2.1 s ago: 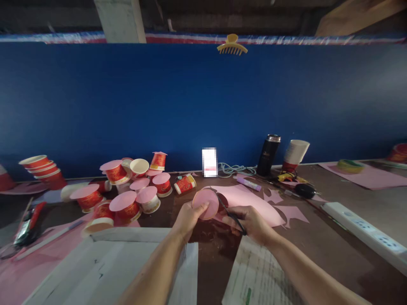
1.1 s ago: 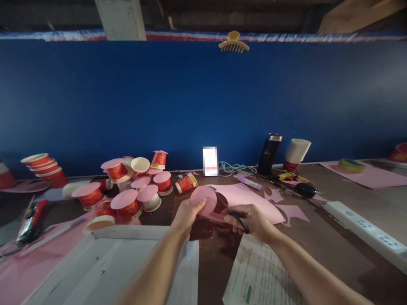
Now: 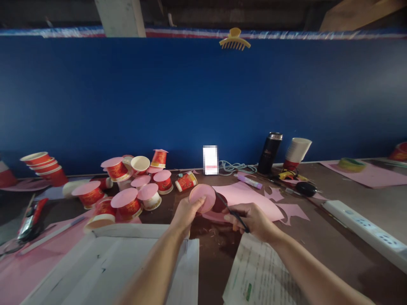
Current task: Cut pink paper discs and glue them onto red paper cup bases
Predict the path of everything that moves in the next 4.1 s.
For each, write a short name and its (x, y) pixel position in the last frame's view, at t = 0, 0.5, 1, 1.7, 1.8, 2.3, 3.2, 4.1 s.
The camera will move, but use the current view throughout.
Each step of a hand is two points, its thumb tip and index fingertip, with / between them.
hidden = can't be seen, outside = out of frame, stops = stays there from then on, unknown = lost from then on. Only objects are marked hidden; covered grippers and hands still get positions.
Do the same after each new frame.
right hand: (224, 218)/(222, 215) (225, 209)/(222, 209) (220, 217)/(218, 215) (220, 218)/(218, 215) (220, 217)/(218, 216) (220, 217)/(219, 215) (221, 217)/(219, 216) (223, 210)/(221, 209)

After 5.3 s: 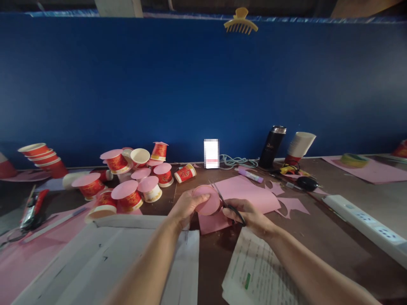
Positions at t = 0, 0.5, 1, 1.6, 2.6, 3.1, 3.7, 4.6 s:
right hand: (225, 209)/(221, 215) (224, 211)/(224, 218) (224, 212)/(224, 218) (223, 213)/(225, 218) (223, 213)/(220, 216) (222, 214)/(224, 219) (222, 213)/(218, 212) (223, 205)/(220, 205)

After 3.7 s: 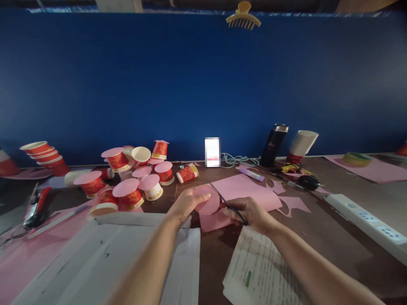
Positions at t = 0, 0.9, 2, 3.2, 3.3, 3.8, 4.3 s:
pink paper disc: (207, 201) (204, 198) (200, 181) (192, 173) (193, 173) (199, 177) (196, 176)
black-handled scissors: (230, 207) (231, 200) (227, 203) (225, 206) (226, 206) (223, 207) (222, 211)
left hand: (211, 195)/(214, 189) (210, 192)/(212, 187) (194, 182)/(189, 182) (194, 181)/(190, 183) (194, 181)/(190, 183) (198, 185)/(197, 187) (195, 183)/(194, 186)
right hand: (224, 211)/(219, 210) (224, 203)/(221, 203) (222, 208)/(219, 206) (220, 211)/(216, 209) (220, 212)/(216, 210) (218, 211)/(215, 212) (215, 218)/(213, 217)

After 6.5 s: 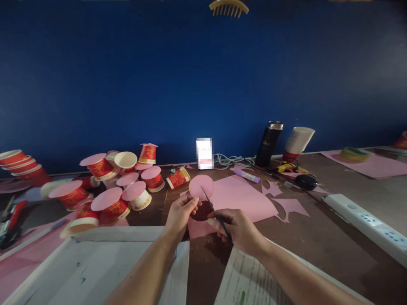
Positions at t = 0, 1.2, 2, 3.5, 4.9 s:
pink paper disc: (202, 188) (193, 184) (187, 184) (208, 209) (210, 210)
black-handled scissors: (216, 216) (218, 212) (216, 231) (240, 197) (229, 198)
pink paper sheet with cutouts: (233, 201) (233, 201) (233, 201) (226, 204) (225, 207)
left hand: (199, 197)/(199, 204) (194, 194)/(194, 198) (187, 190)/(187, 197) (207, 214)/(209, 216) (209, 215)/(209, 217)
right hand: (207, 220)/(207, 221) (213, 216)/(212, 208) (218, 210)/(213, 225) (236, 205)/(240, 193) (240, 199)/(237, 192)

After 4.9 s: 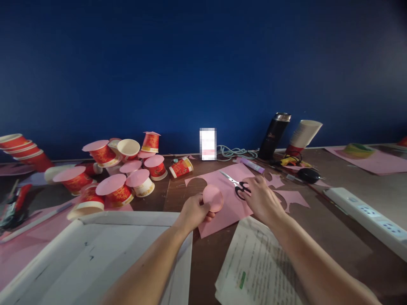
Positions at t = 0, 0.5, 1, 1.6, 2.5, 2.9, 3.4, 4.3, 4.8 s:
pink paper disc: (212, 198) (211, 198) (209, 190) (209, 191) (212, 193) (212, 194) (212, 193) (214, 197) (213, 200)
black-handled scissors: (237, 185) (222, 184) stops
pink paper sheet with cutouts: (228, 195) (228, 195) (227, 186) stops
white pen with orange cap: hidden hidden (237, 211) (236, 206) (218, 271) (217, 270) (215, 229) (238, 184) (245, 189)
left hand: (212, 203)/(212, 205) (212, 204)/(212, 205) (209, 195)/(208, 197) (208, 195)/(208, 198) (206, 198)/(206, 204) (208, 199)/(207, 205) (207, 199)/(205, 205) (206, 200)/(207, 206) (209, 203)/(205, 210)
right hand: (243, 189)/(240, 182) (244, 215)/(241, 202) (244, 200)/(241, 187) (237, 209)/(244, 216) (245, 232)/(234, 222) (222, 280)/(218, 269) (218, 233)/(216, 230) (245, 178)/(241, 178) (253, 173)/(251, 175)

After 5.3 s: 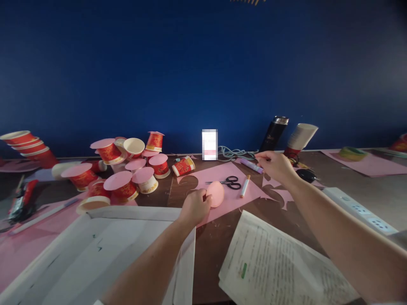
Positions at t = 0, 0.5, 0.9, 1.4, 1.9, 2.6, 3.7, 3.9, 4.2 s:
pink paper disc: (215, 194) (210, 206) stops
purple and white glue stick: (253, 166) (251, 165) (241, 158) (221, 180) (228, 182) (230, 178) (234, 181) (235, 181) (232, 184)
purple glue stick cap: (244, 161) (245, 160) (228, 155) (210, 187) (222, 191) (225, 186) (194, 186) (188, 186) (188, 186)
left hand: (209, 196)/(205, 203) (208, 196)/(202, 206) (200, 182)/(198, 180) (214, 192)/(215, 186) (222, 196)/(214, 198) (225, 193)/(216, 198) (194, 188)/(190, 176) (206, 203)/(212, 207) (202, 206)/(209, 210)
right hand: (259, 160)/(255, 157) (254, 172)/(254, 168) (249, 158)/(247, 158) (227, 177)/(226, 184) (224, 181)/(225, 192) (232, 171)/(238, 184) (231, 179)/(226, 187) (233, 179)/(226, 186) (229, 182)/(225, 191)

